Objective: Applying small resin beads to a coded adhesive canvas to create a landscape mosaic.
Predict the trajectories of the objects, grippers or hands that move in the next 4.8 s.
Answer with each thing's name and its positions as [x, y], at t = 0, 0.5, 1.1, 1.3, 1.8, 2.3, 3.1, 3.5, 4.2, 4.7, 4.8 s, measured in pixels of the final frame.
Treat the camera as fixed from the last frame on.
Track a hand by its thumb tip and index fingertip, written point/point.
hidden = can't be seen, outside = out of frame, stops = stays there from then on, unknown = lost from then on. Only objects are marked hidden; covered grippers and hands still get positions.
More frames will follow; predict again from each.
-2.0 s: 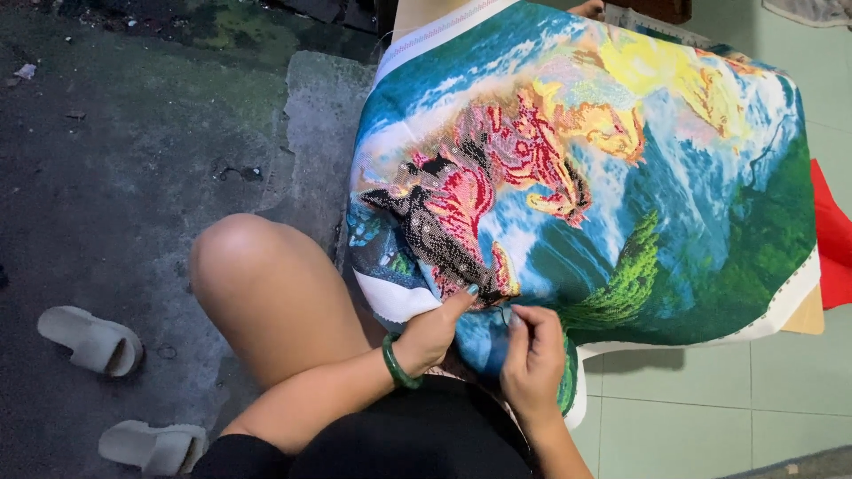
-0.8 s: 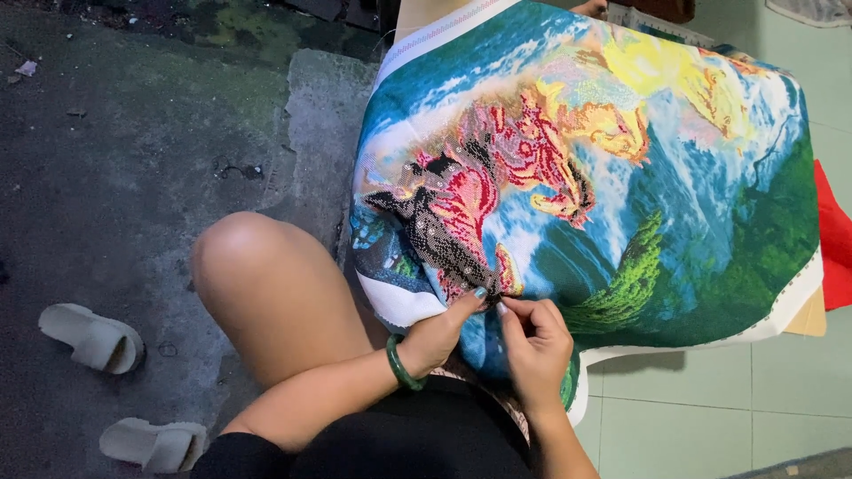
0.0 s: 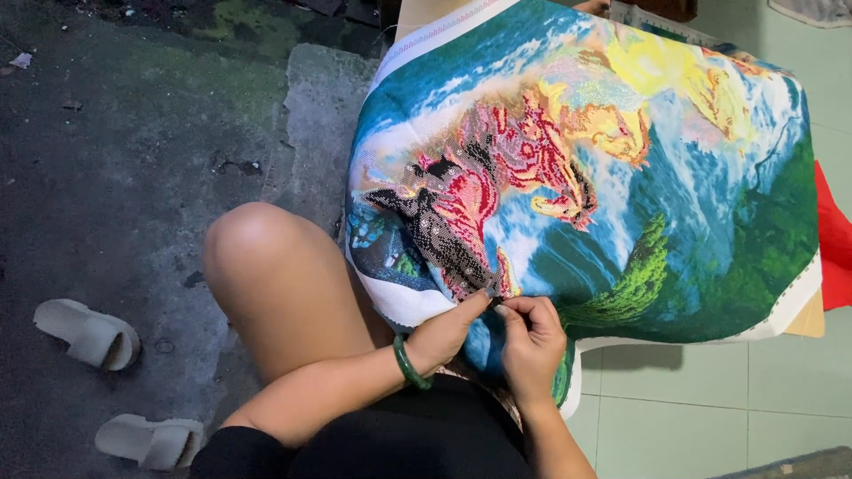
needle with dark thread: [495, 301] [488, 291] [497, 301] [500, 304] [507, 312] [499, 298] [500, 297] [498, 299] [497, 301] [495, 294] [489, 284]
left hand: [482, 295]/[497, 302] [502, 286]/[498, 287] [472, 291]/[486, 307] [471, 292]/[484, 297] [471, 293]/[485, 294] [472, 293]/[486, 295] [477, 293]/[491, 291] [487, 292]/[505, 290] [485, 294]/[502, 299] stops
right hand: [506, 310]/[505, 308] [502, 290]/[489, 287] [701, 409]/[685, 399] [495, 331]/[531, 281] [518, 322]/[515, 314] [507, 313]/[505, 300] [507, 308]/[505, 302] [504, 310]/[503, 309] [507, 311]/[505, 306] [504, 300]/[528, 272] [496, 286]/[492, 285]

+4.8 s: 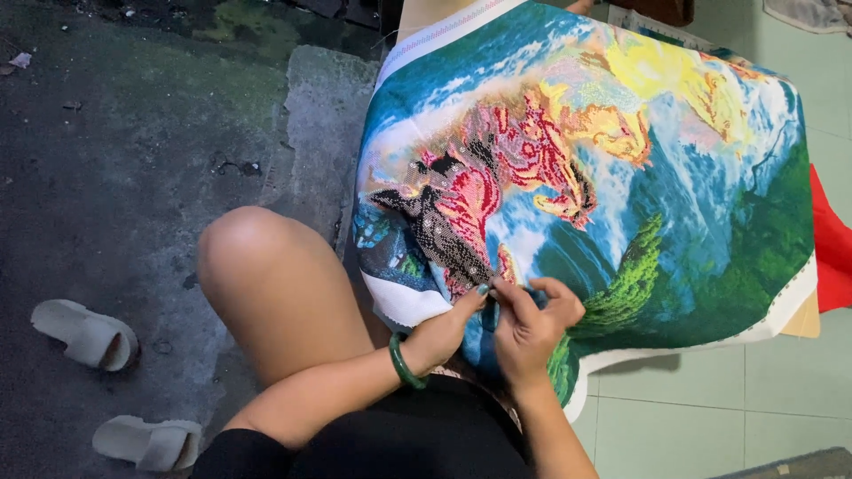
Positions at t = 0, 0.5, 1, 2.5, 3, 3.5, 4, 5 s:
needle with dark thread: [491, 283] [655, 356] [511, 297] [501, 293] [501, 292] [501, 298] stops
left hand: [481, 296]/[495, 292] [468, 293]/[479, 306] [468, 295]/[483, 295] [472, 292]/[487, 287] [478, 297]/[498, 294] [491, 291]/[511, 288] [485, 290]/[505, 290] [490, 294]/[512, 288]
right hand: [498, 286]/[494, 285] [751, 372]/[758, 382] [520, 311]/[520, 297] [510, 307]/[510, 294] [510, 304]/[512, 294] [510, 310]/[510, 304] stops

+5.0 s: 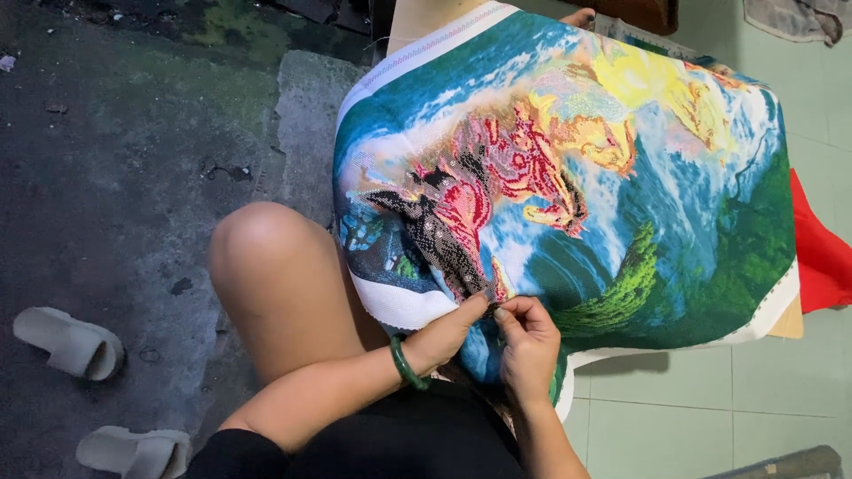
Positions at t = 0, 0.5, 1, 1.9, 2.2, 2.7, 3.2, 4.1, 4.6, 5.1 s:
needle with dark thread: [494, 305] [498, 284] [661, 369] [501, 302] stops
left hand: [484, 297]/[505, 290] [479, 293]/[497, 299] [474, 293]/[490, 306] [485, 300]/[503, 291] [487, 301]/[506, 290] [485, 303]/[507, 303] [485, 303]/[506, 306] [490, 298]/[512, 302] [486, 294]/[507, 298] [485, 295]/[506, 296]
right hand: [500, 315]/[503, 309] [504, 301]/[505, 278] [809, 415]/[788, 400] [510, 318]/[508, 309] stops

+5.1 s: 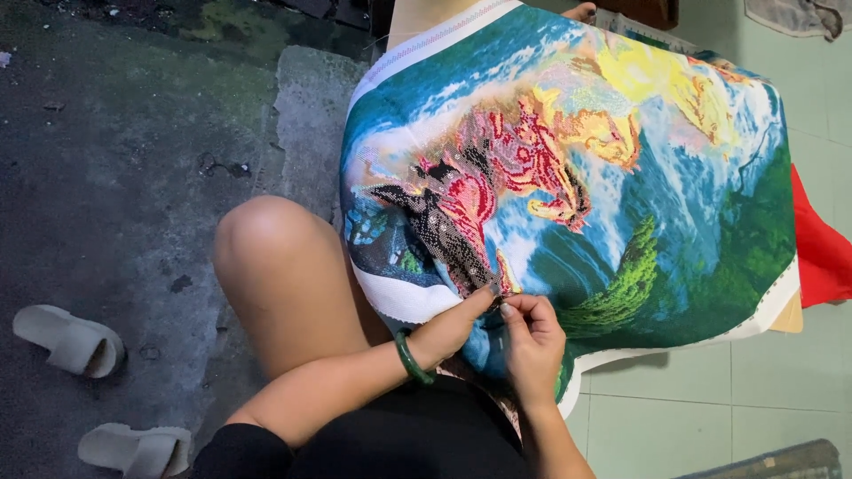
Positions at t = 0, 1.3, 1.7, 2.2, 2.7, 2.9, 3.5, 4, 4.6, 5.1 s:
needle with dark thread: [502, 301] [503, 297] [503, 298] [503, 300] [503, 297] [502, 280] [652, 337] [504, 298] stops
left hand: [488, 291]/[508, 291] [490, 291]/[512, 291] [490, 292]/[511, 292] [492, 292]/[512, 285] [489, 292]/[506, 302] [488, 290]/[490, 277] [474, 284]/[487, 302] [480, 290]/[497, 296] [486, 289]/[503, 285] [488, 293]/[502, 294]
right hand: [508, 309]/[505, 306] [511, 309]/[506, 302] [511, 310]/[507, 302] [512, 309]/[509, 307] [507, 306]/[512, 301] [512, 286]/[501, 276] [716, 319]/[720, 321] [511, 313]/[509, 302] stops

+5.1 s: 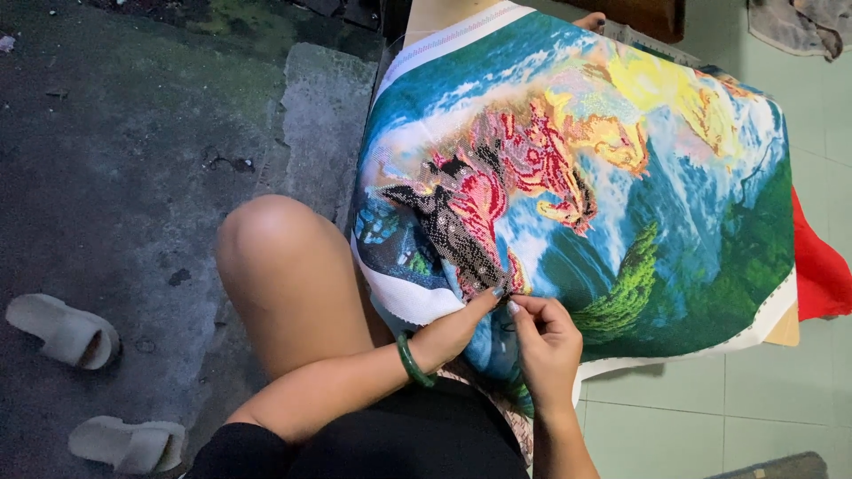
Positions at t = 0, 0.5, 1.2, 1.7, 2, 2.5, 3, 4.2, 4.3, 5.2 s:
printed horse embroidery canvas: [579, 198] [579, 198] [579, 196] [561, 203] [585, 203] stops
needle with dark thread: [507, 297] [506, 300] [521, 278] [565, 273] [553, 286] [662, 364] [510, 307] stops
left hand: [492, 294]/[506, 295] [492, 291]/[511, 294] [505, 292]/[523, 291] [539, 302]/[561, 302] [513, 288]/[531, 294] [480, 298]/[481, 320] [492, 301]/[514, 302] [496, 298]/[517, 296] [495, 298]/[516, 295] [493, 296]/[502, 310]
right hand: [517, 310]/[514, 303] [514, 310]/[511, 306] [526, 278]/[528, 268] [569, 281]/[572, 272] [564, 290]/[567, 290] [736, 352]/[751, 359] [517, 322]/[514, 313] stops

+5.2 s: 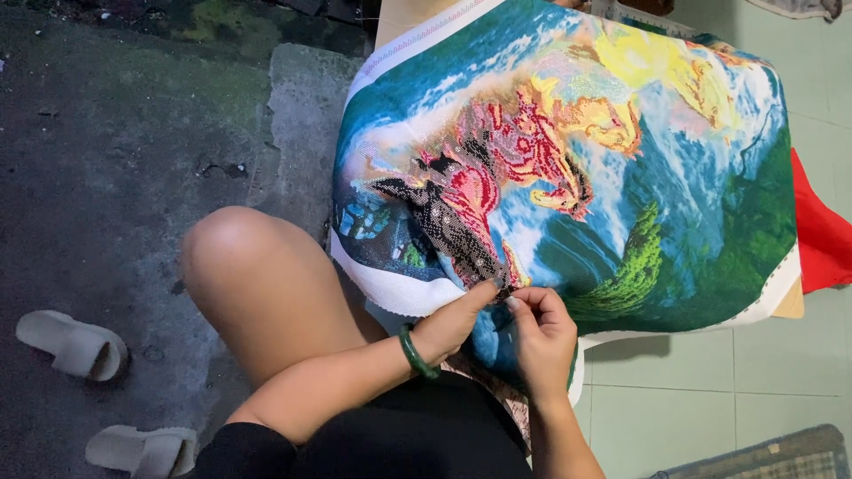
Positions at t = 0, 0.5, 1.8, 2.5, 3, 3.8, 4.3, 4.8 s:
needle with dark thread: [509, 293] [509, 293] [659, 349] [511, 295] stops
left hand: [489, 285]/[500, 298] [490, 286]/[506, 292] [491, 289]/[515, 293] [492, 290]/[514, 289] [495, 289]/[518, 286] [497, 294]/[518, 298] [491, 288]/[501, 305] [494, 287]/[504, 300]
right hand: [515, 303]/[513, 298] [516, 303]/[515, 298] [756, 338]/[757, 343] [518, 309]/[515, 300] stops

